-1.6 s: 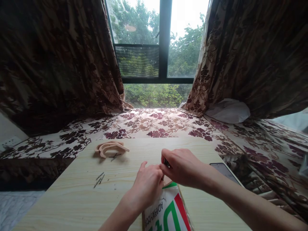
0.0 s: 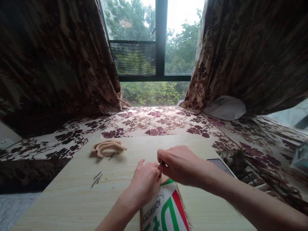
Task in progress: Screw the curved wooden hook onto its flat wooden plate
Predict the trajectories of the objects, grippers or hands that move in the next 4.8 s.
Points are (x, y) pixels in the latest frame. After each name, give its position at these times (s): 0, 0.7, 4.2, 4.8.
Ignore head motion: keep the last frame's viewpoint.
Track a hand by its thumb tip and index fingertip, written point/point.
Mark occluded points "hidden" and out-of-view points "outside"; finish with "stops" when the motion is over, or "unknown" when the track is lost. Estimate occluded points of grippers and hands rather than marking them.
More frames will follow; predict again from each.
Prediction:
curved wooden hook: (164, 179) (162, 178) (153, 178) (162, 179)
left hand: (161, 174)/(160, 182) (158, 177)/(160, 182) (147, 192)/(143, 165) (161, 180)/(158, 185)
right hand: (162, 165)/(165, 166) (161, 165)/(164, 164) (162, 164)/(167, 167) (160, 161)/(160, 161)

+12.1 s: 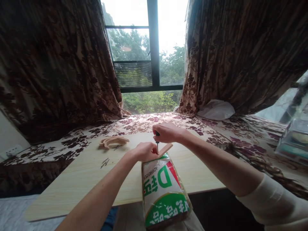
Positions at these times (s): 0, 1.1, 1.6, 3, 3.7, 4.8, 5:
left hand: (159, 158)/(157, 155) (159, 157)/(157, 154) (159, 158)/(155, 155) (168, 167)/(160, 154) (168, 168)/(161, 155) stops

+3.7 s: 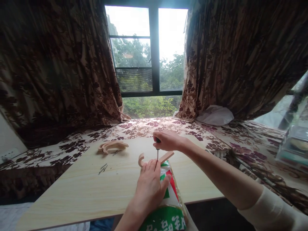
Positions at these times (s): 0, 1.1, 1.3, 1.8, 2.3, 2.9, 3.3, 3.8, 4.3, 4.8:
small black-handled screwdriver: (158, 146) (158, 144) (158, 144) (157, 144) (156, 145) (158, 148) (160, 144) (171, 154) (173, 159) (172, 159)
flat pack in green, white and red wrapper: (167, 194) (167, 194) (167, 194) (167, 194) (166, 196) (169, 206) stops
left hand: (168, 174)/(161, 161) (168, 175)/(162, 161) (168, 175)/(163, 162) (169, 175)/(162, 161) (168, 177)/(161, 162) (170, 185)/(163, 166) stops
right hand: (156, 144)/(156, 142) (155, 144)/(156, 142) (155, 144)/(155, 140) (155, 143)/(155, 142) (154, 143)/(155, 143) (157, 148)/(156, 145) (157, 144)/(160, 143) (169, 153)/(172, 153) (171, 158)/(173, 159) (170, 159)/(172, 159)

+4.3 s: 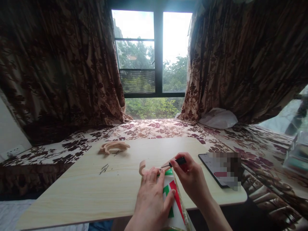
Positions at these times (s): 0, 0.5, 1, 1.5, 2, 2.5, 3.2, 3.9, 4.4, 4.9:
small black-handled screwdriver: (175, 162) (175, 163) (173, 161) (168, 157) (166, 157) (160, 150) (159, 150) (159, 153) stops
right hand: (173, 162)/(175, 162) (172, 162)/(175, 163) (170, 161)/(172, 161) (166, 156)/(168, 156) (164, 156)/(165, 156) (158, 149)/(159, 148) (156, 151)/(159, 148) (157, 149)/(156, 147) stops

